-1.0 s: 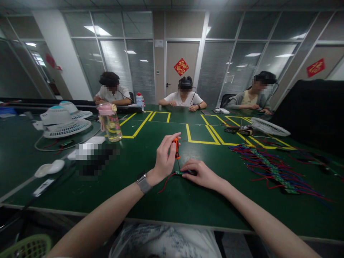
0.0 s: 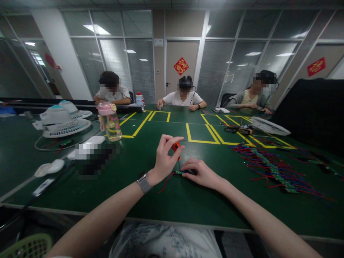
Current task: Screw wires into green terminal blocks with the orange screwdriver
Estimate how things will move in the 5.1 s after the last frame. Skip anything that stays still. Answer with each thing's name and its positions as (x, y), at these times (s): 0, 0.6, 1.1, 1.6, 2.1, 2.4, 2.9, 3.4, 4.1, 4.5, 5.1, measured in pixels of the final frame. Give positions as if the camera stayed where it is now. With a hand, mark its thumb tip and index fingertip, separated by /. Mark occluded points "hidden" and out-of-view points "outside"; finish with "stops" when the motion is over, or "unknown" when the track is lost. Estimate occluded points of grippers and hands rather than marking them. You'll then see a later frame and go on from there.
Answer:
left hand: (182, 146)/(183, 139) (179, 144)/(181, 135) (175, 143)/(181, 134) (177, 144)/(182, 136) (182, 145)/(183, 137) (176, 144)/(183, 134) (180, 145)/(185, 137) stops

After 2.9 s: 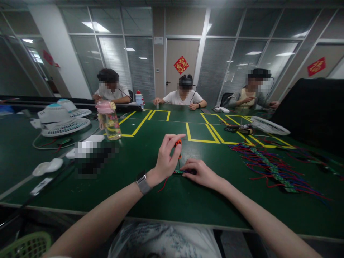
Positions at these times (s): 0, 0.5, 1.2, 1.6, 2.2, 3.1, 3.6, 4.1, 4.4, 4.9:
orange and black screwdriver: (179, 150) (178, 151) (179, 151) (179, 150) (178, 151) (183, 154) (186, 156) (187, 154) stops
left hand: (180, 144)/(185, 136) (181, 145)/(185, 139) (179, 145)/(185, 137) (181, 145)/(184, 135) (182, 144)/(182, 137) (196, 151)/(207, 138) unknown

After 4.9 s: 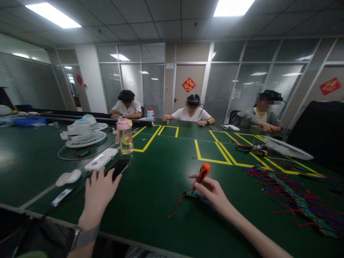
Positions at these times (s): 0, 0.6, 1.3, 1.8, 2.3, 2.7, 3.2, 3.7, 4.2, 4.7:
left hand: (118, 174)/(113, 171) (118, 174)/(113, 169) (118, 175)/(112, 169) (116, 175)/(108, 167) (115, 177)/(109, 166) (116, 177)/(108, 169) (110, 175)/(108, 169) stops
right hand: (195, 182)/(189, 178) (195, 183)/(191, 185) (196, 183)/(190, 184) (196, 182)/(190, 182) (196, 182)/(191, 185) (196, 183)/(190, 182) (196, 182)/(190, 182) (196, 183)/(191, 186) (196, 183)/(192, 187) (196, 183)/(193, 189)

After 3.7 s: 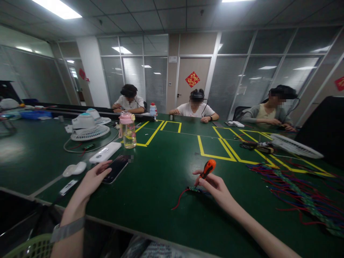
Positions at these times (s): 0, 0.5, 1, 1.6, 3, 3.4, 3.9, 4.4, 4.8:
right hand: (199, 178)/(194, 181) (200, 178)/(195, 182) (200, 179)/(196, 184) (199, 178)/(196, 184) (200, 178)/(193, 175) (200, 178)/(193, 174) (200, 178)/(193, 176) (200, 178)/(193, 177) (200, 178)/(196, 183)

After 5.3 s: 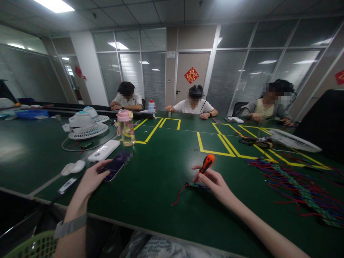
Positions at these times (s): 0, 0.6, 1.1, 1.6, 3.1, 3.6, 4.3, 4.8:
right hand: (199, 174)/(195, 180) (199, 174)/(193, 175) (199, 173)/(192, 171) stops

